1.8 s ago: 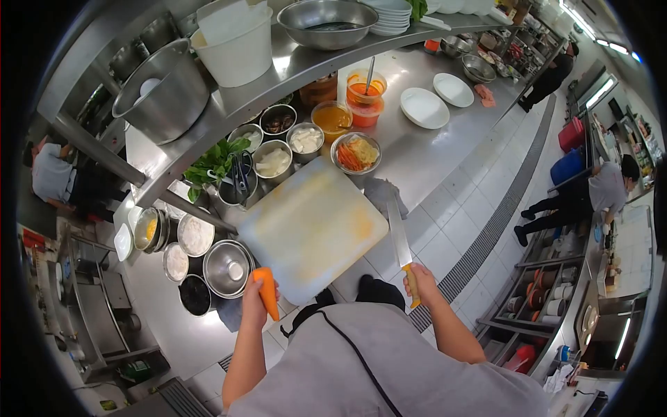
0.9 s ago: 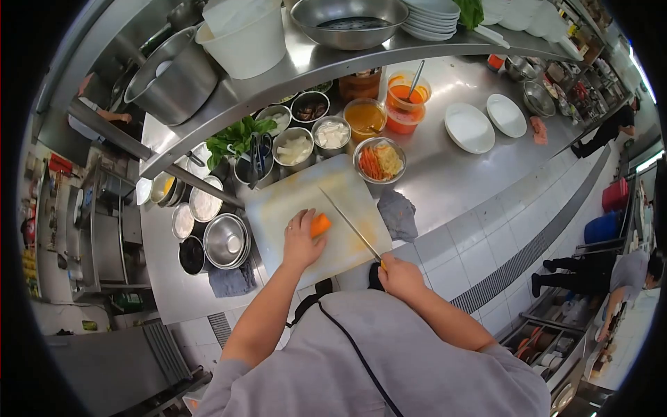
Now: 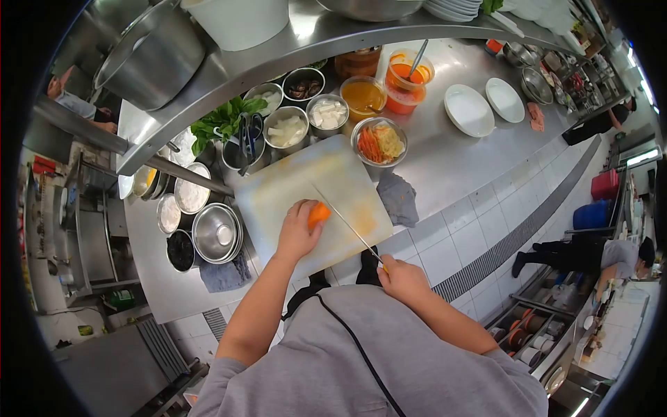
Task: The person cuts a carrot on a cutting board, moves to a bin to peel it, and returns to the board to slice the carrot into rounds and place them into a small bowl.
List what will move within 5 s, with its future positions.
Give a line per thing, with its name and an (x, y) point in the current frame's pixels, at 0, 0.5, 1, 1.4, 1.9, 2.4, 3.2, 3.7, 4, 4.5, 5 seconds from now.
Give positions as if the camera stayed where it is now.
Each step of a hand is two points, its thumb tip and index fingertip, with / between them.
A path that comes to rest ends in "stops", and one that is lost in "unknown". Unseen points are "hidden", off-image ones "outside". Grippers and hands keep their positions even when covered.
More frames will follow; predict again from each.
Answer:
long knife with yellow handle: (353, 230) (355, 236) (356, 237) (347, 227) (332, 212) (344, 225) (348, 232) (348, 233) (340, 225) (344, 230) (340, 223)
right hand: (381, 267)/(388, 263) (385, 274)/(390, 267) (386, 274)/(391, 265) (376, 262)/(384, 258) (357, 245)/(363, 240) (373, 261)/(382, 257) (376, 270)/(385, 266) (377, 270)/(386, 266) (364, 262)/(373, 256) (374, 269)/(383, 266) (364, 260)/(373, 256)

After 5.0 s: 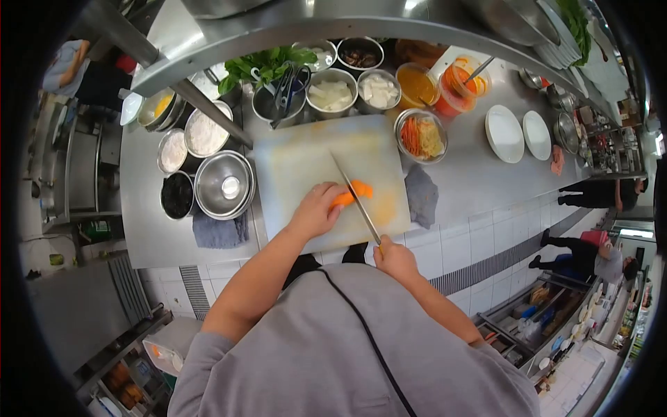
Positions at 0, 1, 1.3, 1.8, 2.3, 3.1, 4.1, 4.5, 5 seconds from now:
long knife with yellow handle: (361, 205) (360, 208) (362, 210) (360, 209) (360, 208) (381, 200) (362, 213) (356, 203) (362, 206)
right hand: (376, 249)/(385, 247) (375, 249)/(385, 246) (379, 254)/(389, 251) (380, 255)/(390, 254) (375, 251)/(385, 250) (390, 249)/(398, 252) (383, 259)/(390, 258) (374, 243)/(380, 243) (380, 247)/(387, 246)

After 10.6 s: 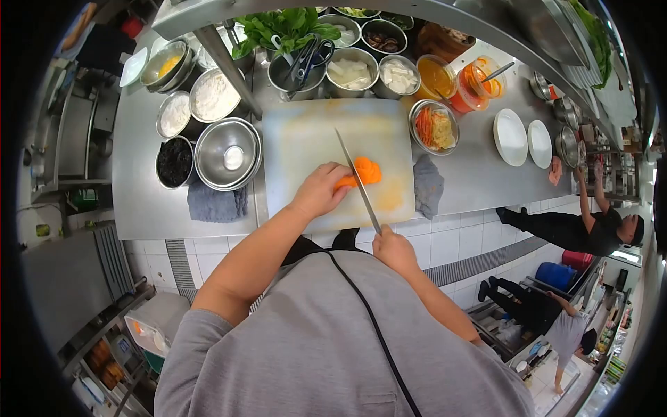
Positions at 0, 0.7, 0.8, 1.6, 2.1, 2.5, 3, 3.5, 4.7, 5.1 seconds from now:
long knife with yellow handle: (362, 190) (363, 193) (362, 192) (363, 190) (362, 190) (359, 182) (361, 189) (352, 173) (352, 174) (357, 181)
right hand: (375, 233)/(382, 232) (380, 240)/(387, 241) (380, 240)/(387, 241) (378, 236)/(385, 237) (376, 236)/(385, 238) (372, 223)/(379, 225) (376, 236)/(383, 238) (365, 217)/(371, 218) (366, 218)/(372, 219) (371, 225)/(378, 227)

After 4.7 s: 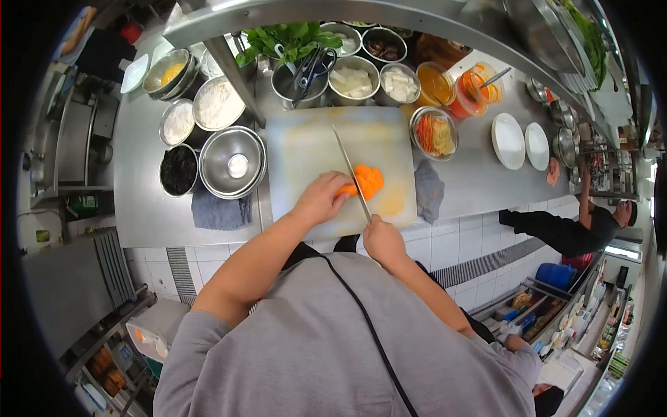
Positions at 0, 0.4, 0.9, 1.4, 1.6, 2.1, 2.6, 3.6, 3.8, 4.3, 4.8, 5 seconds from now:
right hand: (370, 224)/(375, 225) (375, 230)/(381, 233) (376, 240)/(384, 240) (369, 221)/(375, 222) (373, 227)/(380, 229) (372, 232)/(379, 233) (370, 223)/(376, 225) (368, 220)/(375, 223) (370, 228)/(377, 232) stops

